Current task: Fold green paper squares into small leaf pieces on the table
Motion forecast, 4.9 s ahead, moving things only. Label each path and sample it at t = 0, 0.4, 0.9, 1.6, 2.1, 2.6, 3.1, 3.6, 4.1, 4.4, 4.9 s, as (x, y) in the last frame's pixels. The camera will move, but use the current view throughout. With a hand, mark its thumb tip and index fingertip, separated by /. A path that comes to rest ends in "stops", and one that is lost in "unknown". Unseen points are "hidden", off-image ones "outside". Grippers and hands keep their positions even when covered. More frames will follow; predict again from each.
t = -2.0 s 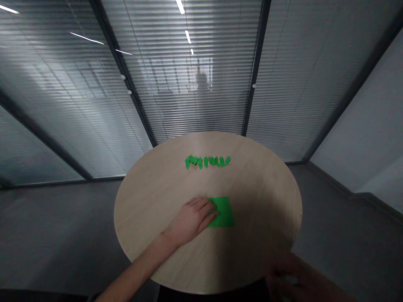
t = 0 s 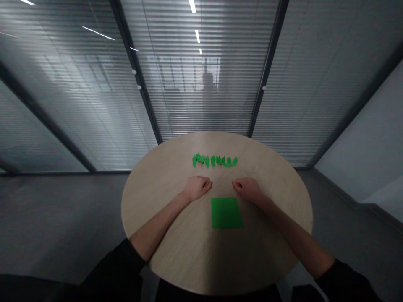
green paper square: (226, 212) (226, 212) (227, 210) (222, 195) (221, 187) (224, 186) (224, 184) (224, 186) (224, 182) (224, 181) (222, 179)
left hand: (211, 183)/(205, 190) (214, 183)/(209, 188) (225, 215)/(221, 196) (220, 197)/(221, 183) (218, 182)/(212, 185) (223, 184)/(222, 183) (219, 180)/(219, 182) (221, 184)/(220, 185) (215, 179)/(216, 174) (213, 192)/(215, 180) (220, 189)/(219, 186)
right hand: (234, 183)/(238, 191) (235, 183)/(240, 191) (235, 183)/(241, 191) (229, 185)/(230, 191) (228, 185)/(231, 190) (229, 181)/(227, 181) (230, 182)/(230, 181) (229, 184)/(228, 182) (230, 181)/(229, 182) (231, 181)/(231, 182) (231, 180)/(229, 175)

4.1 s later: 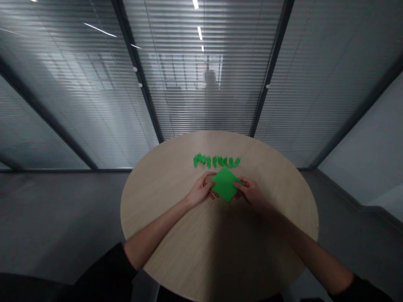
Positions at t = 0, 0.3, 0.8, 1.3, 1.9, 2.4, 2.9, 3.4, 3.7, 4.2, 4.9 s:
left hand: (217, 180)/(217, 175) (214, 193)/(216, 181) (221, 190)/(220, 187) (225, 189)/(220, 184) (224, 186)/(219, 180) (225, 185)/(223, 188) stops
right hand: (232, 183)/(231, 183) (233, 182)/(233, 183) (233, 181)/(231, 176) (228, 189)/(230, 191) (227, 189)/(232, 185) (225, 188)/(228, 193) (227, 187)/(228, 192) (226, 188)/(227, 191) (226, 187)/(229, 192) (226, 187)/(228, 192) (224, 186)/(226, 190)

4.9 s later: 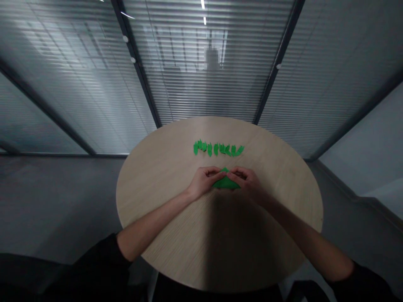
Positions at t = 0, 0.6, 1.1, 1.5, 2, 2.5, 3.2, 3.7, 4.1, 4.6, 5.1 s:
left hand: (228, 174)/(225, 177) (227, 173)/(224, 175) (228, 172)/(225, 174) (228, 172)/(225, 176) (225, 173)/(227, 168) (225, 174)/(228, 170) (225, 175)/(229, 170) (226, 177)/(230, 172) (228, 174)/(225, 178) (228, 175)/(225, 180) (220, 177)/(218, 180)

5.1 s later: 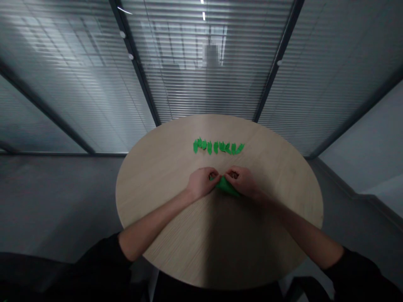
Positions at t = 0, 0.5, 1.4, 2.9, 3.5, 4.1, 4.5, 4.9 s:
left hand: (220, 176)/(218, 178) (229, 198)/(230, 189) (230, 210)/(225, 196) (232, 215)/(236, 201) (237, 222)/(239, 201) (235, 221)/(229, 196) (233, 215)/(219, 192) (232, 218)/(221, 192)

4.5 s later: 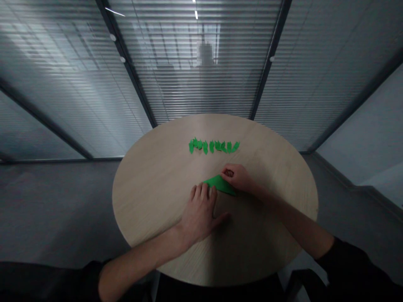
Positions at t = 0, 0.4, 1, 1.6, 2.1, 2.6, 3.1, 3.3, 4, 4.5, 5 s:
left hand: (229, 213)/(216, 191) (229, 216)/(217, 191) (231, 212)/(222, 198) (235, 219)/(230, 196) (228, 213)/(221, 194) (225, 209)/(214, 198) (224, 209)/(213, 192) (220, 199)/(208, 183) (214, 178)/(209, 183) (212, 175)/(208, 183) (220, 182)/(215, 186)

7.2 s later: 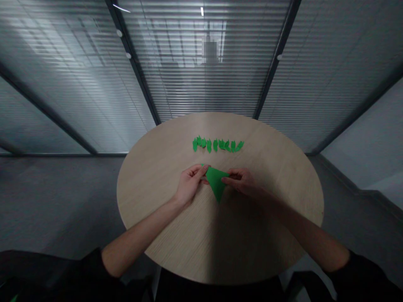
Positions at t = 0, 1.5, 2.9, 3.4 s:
green paper square: (217, 180) (218, 179) (223, 180) (224, 177)
left hand: (211, 166)/(211, 172) (211, 166)/(209, 171) (216, 174)/(216, 178) (214, 171)/(216, 177)
right hand: (220, 180)/(224, 183) (221, 178)/(226, 180) (226, 171)/(229, 176) (227, 169)/(229, 173)

